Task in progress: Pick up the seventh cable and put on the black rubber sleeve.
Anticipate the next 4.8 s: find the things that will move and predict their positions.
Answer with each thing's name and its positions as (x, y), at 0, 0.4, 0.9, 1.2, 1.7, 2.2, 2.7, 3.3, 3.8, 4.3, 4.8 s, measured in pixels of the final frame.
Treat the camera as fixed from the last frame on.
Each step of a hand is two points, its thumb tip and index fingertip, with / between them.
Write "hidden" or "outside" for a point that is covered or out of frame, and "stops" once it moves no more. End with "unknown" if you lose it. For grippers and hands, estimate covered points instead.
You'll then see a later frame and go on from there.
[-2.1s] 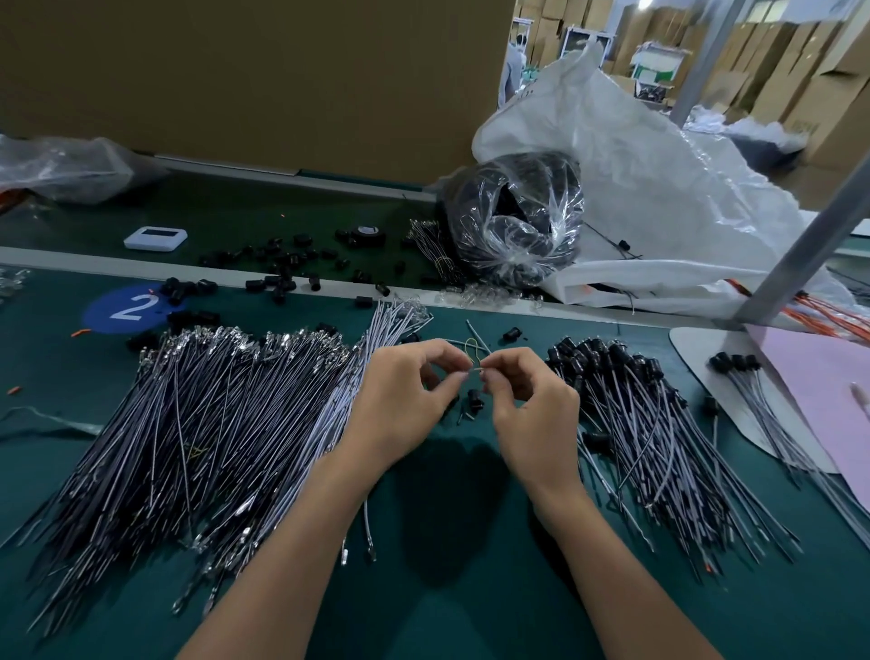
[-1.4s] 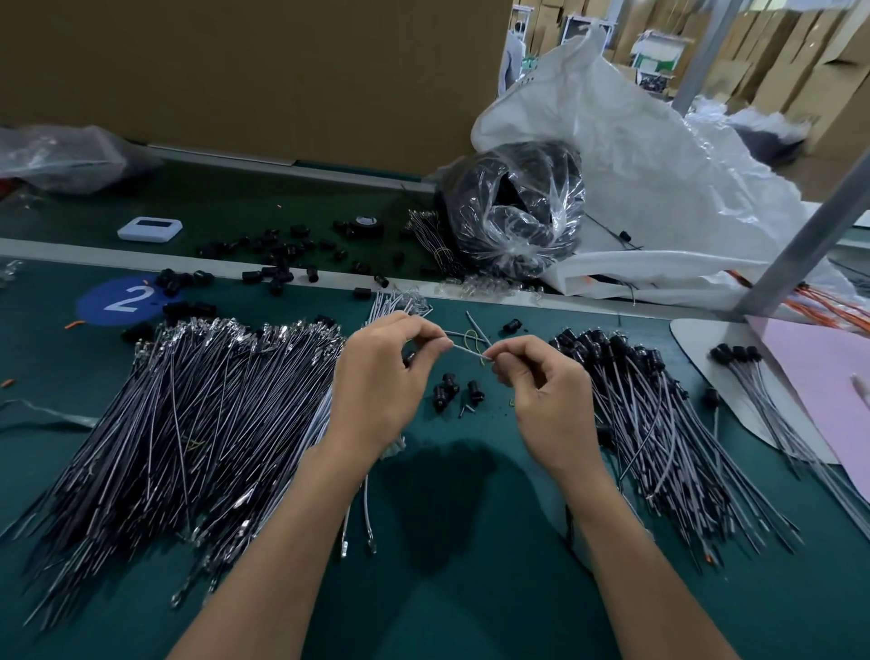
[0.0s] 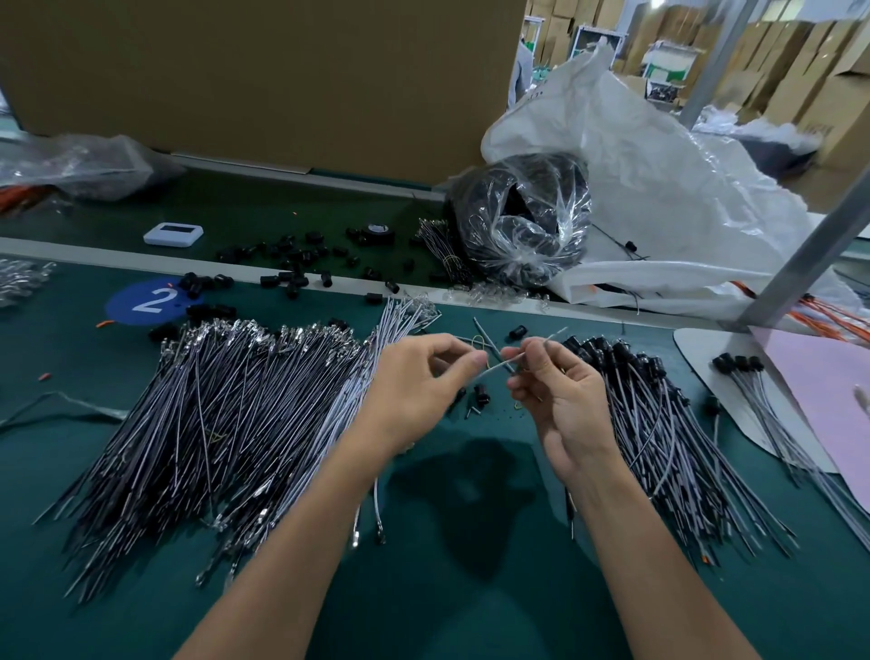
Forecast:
light gray wire: (500, 363) (518, 402) (509, 388) (524, 384) (535, 394) (490, 369) (483, 367) (500, 356) (507, 346) (501, 350) (509, 350)
black wire: hidden hidden (414, 339) (501, 401) (538, 414) (532, 431) (542, 460) (503, 360) (501, 348) (495, 353) (501, 355)
black rubber sleeve: hidden hidden hidden hidden hidden hidden hidden hidden (438, 305) (451, 338) (461, 350)
left hand: (481, 359)/(482, 364) (336, 384)/(328, 384) (403, 341)/(420, 330) (486, 388)/(513, 398) (507, 378)/(540, 373) (491, 336)/(488, 341) (465, 333)/(480, 349) (368, 289)/(382, 274) (436, 316)/(447, 305) (461, 351)/(466, 328) (469, 365)/(475, 343)
right hand: (525, 347)/(515, 347) (527, 343)/(512, 352) (519, 355)/(507, 342) (512, 356)/(498, 355) (518, 348)/(507, 352) (482, 371)/(476, 375) (480, 375)/(478, 373) (501, 363)/(500, 359) (512, 350)/(509, 355) stops

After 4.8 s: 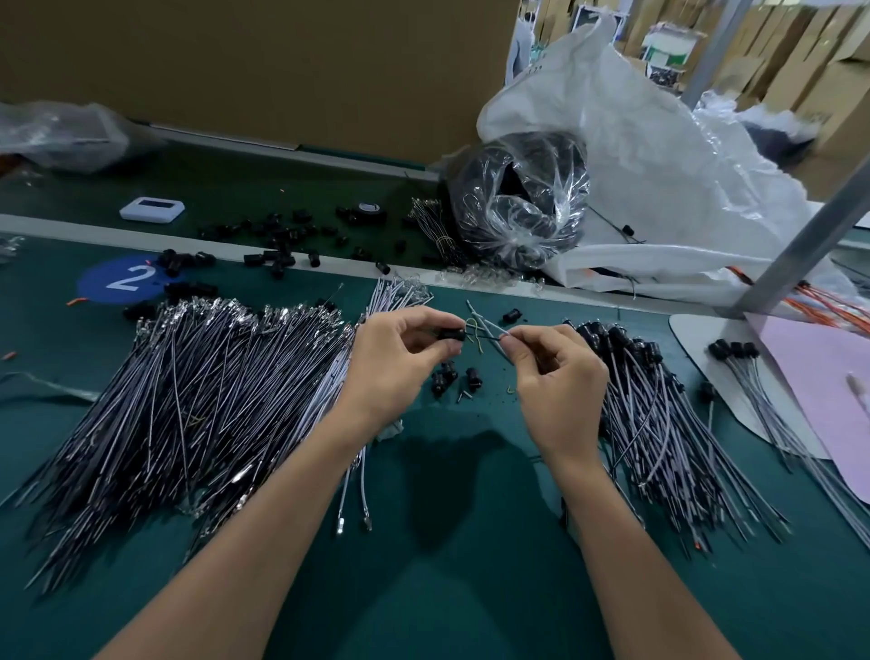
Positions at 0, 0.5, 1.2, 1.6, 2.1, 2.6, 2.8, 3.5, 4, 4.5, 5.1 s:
light gray wire: (502, 333) (492, 336) (498, 338) (489, 337) (489, 339) (490, 357) (487, 359) (477, 309) (446, 433) (485, 410) (481, 432)
black wire: (493, 339) (487, 343) (496, 345) (484, 340) (483, 342) (490, 359) (487, 362) (477, 312) (478, 444) (489, 424) (485, 422)
black rubber sleeve: (453, 333) (459, 344) (465, 335) (446, 323) (448, 325) (471, 347) (472, 352) (557, 308) (480, 338) (454, 328) (457, 345)
left hand: (461, 349)/(467, 326) (465, 358)/(476, 334) (452, 332)/(457, 324) (433, 321)/(438, 316) (436, 322)/(441, 316) (459, 342)/(463, 335) (460, 345)/(466, 338) (398, 327)/(414, 316) (473, 337)/(484, 328) (455, 322)/(453, 310) (463, 321)/(460, 308)
right hand: (508, 336)/(504, 333) (500, 341)/(498, 338) (504, 340)/(501, 329) (500, 342)/(498, 334) (497, 344)/(494, 333) (482, 354)/(486, 337) (463, 362)/(470, 336) (552, 318)/(546, 306) (465, 357)/(468, 322) (455, 364)/(447, 373) (451, 366)/(444, 371)

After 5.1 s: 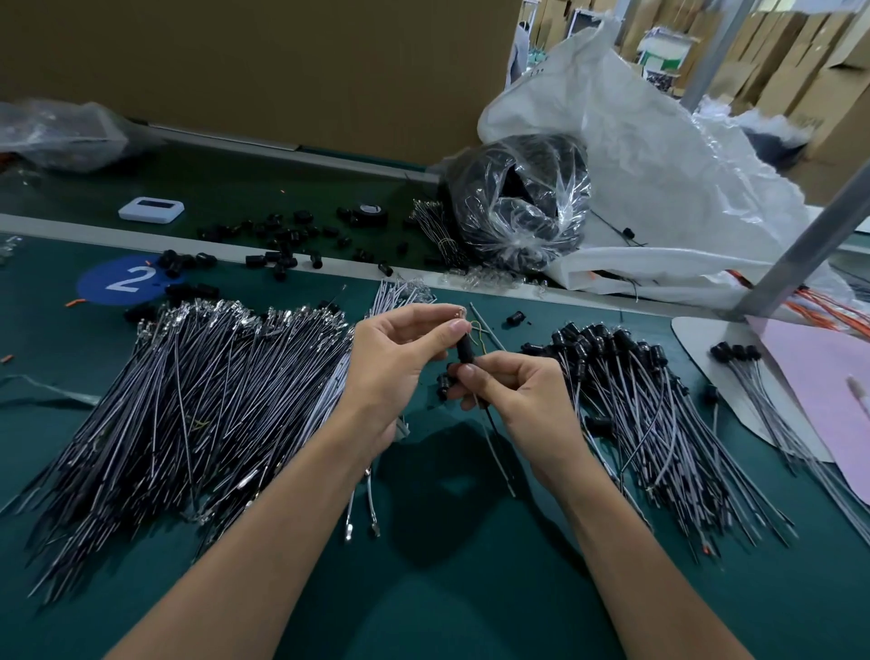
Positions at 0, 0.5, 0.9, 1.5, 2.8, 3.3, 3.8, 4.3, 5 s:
light gray wire: (489, 435) (489, 411) (495, 416) (478, 386) (494, 380) (492, 365) (491, 363) (496, 364) (479, 359)
black wire: (493, 426) (495, 422) (499, 426) (481, 392) (497, 387) (495, 370) (493, 369) (498, 369) (482, 365)
black rubber sleeve: (465, 348) (463, 345) (465, 348) (463, 351) (483, 337) (483, 326) (485, 318) (491, 322) (477, 311)
left hand: (472, 324)/(469, 311) (464, 325)/(460, 313) (468, 329)/(462, 311) (468, 331)/(458, 300) (498, 357)/(500, 330) (494, 348)/(499, 316) (500, 339)/(500, 311) (501, 347)/(507, 336) (491, 331)/(502, 325)
right hand: (458, 369)/(451, 374) (458, 366)/(453, 368) (458, 369)/(453, 364) (459, 369)/(456, 365) (482, 362)/(471, 357) (475, 350)/(468, 357) (475, 356)/(469, 352) (485, 357)/(477, 356) (472, 360)/(464, 384)

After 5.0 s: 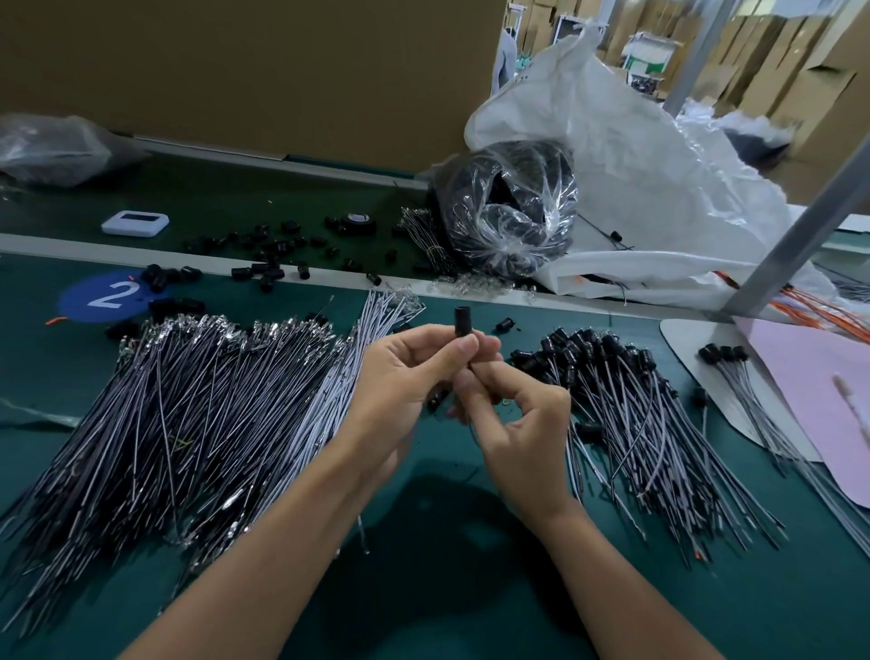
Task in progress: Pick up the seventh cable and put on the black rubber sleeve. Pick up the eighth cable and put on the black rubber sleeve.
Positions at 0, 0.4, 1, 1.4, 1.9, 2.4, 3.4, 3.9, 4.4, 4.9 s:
light gray wire: (466, 370) (375, 432) (407, 450) (400, 452) (389, 477) (390, 489) (366, 506) (363, 509) (359, 504) (362, 499)
black wire: (469, 376) (372, 443) (407, 459) (407, 456) (406, 473) (398, 492) (379, 499) (377, 500) (371, 494) (371, 494)
black rubber sleeve: (464, 321) (449, 360) (454, 352) (450, 355) (471, 364) (478, 371) (479, 371) (479, 367) (476, 370) (478, 377)
small clear plastic insert: hidden hidden hidden (462, 281) (487, 355) (488, 360) (492, 360) (492, 357) (493, 362) (492, 370)
left hand: (478, 342)/(489, 335) (450, 355)/(455, 352) (469, 373)/(469, 365) (456, 366)/(465, 361) (476, 384)/(483, 360) (479, 387)/(483, 369) (477, 383)/(484, 371) (475, 380)/(482, 369) (472, 382)/(480, 368) (476, 388)/(485, 371)
right hand: (459, 371)/(452, 395) (504, 290)/(489, 328) (472, 280)/(473, 278) (467, 283)/(468, 280) (486, 343)/(488, 349) (490, 350)/(482, 358) (491, 350)/(482, 363) (496, 345)/(487, 354) (496, 367)/(495, 343) (490, 369)/(487, 362)

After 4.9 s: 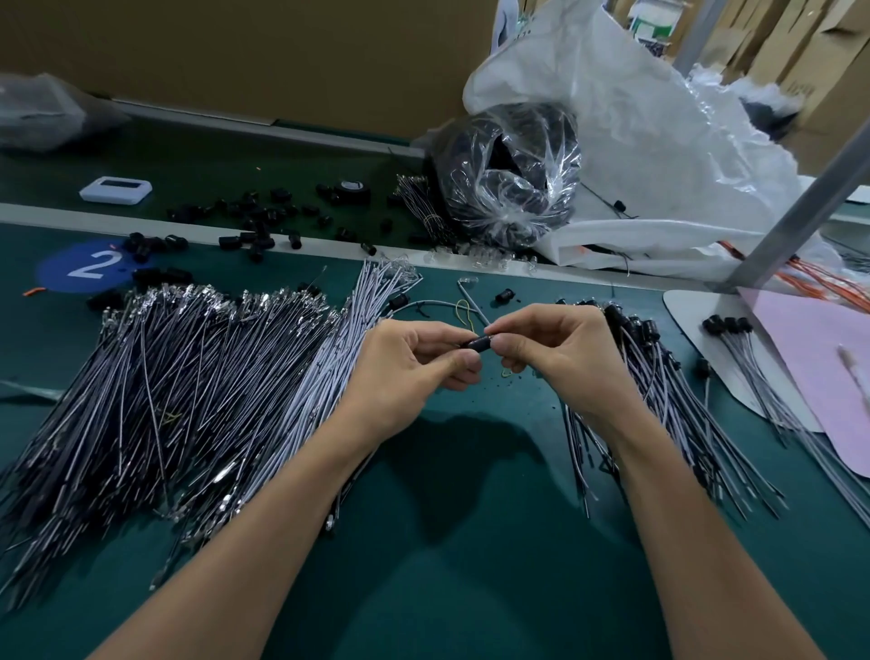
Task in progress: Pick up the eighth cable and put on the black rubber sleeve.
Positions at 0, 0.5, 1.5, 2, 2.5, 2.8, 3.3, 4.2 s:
light gray wire: (356, 471) (357, 474) (767, 407) (759, 391) (759, 391) (759, 391) (759, 391) hidden
black wire: (366, 465) (367, 465) (772, 407) (763, 391) (763, 391) (763, 391) (763, 391) hidden
black rubber sleeve: (477, 346) (481, 354) (719, 339) (715, 327) stops
light gray wire: hidden hidden (363, 427) (363, 427) (368, 435) (363, 434) (458, 316) (482, 366)
left hand: (474, 359)/(484, 341) (475, 366)/(485, 354) (384, 262)/(427, 290) (328, 250)/(361, 259) (350, 255)/(386, 274) (373, 265)/(400, 284) (458, 331)/(469, 344) (322, 309)/(306, 305)
right hand: (489, 340)/(486, 333) (487, 353)/(483, 342) (714, 325)/(703, 332) (474, 355)/(456, 350) (414, 369)/(408, 369) (416, 377)/(411, 377) (465, 319)/(460, 312) (463, 317)/(456, 317)

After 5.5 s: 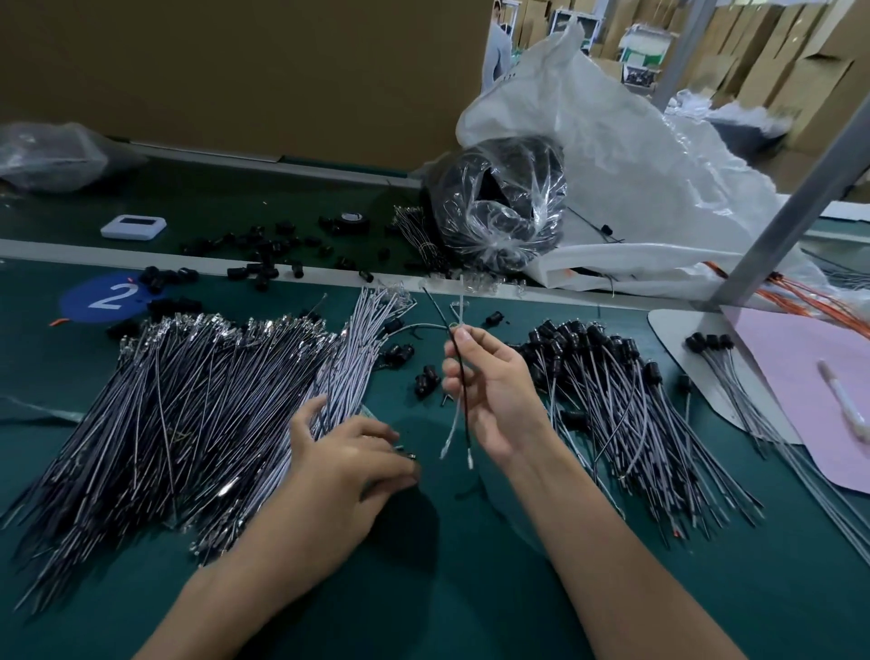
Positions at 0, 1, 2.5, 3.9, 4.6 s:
light gray wire: (459, 381) (492, 310) (467, 323) (450, 325) (447, 326)
black wire: (461, 374) (491, 315) (463, 332) (439, 330) (443, 330)
black rubber sleeve: (423, 386) (423, 386) (425, 318) (449, 340) (402, 311)
left hand: (413, 491)/(418, 492) (434, 336)/(427, 315) (417, 313)/(435, 316) (445, 340)/(453, 328) (393, 309)/(396, 298)
right hand: (451, 335)/(449, 335) (504, 317)/(499, 317) (481, 324)/(477, 328) (465, 333)/(464, 335) (467, 335)/(463, 338)

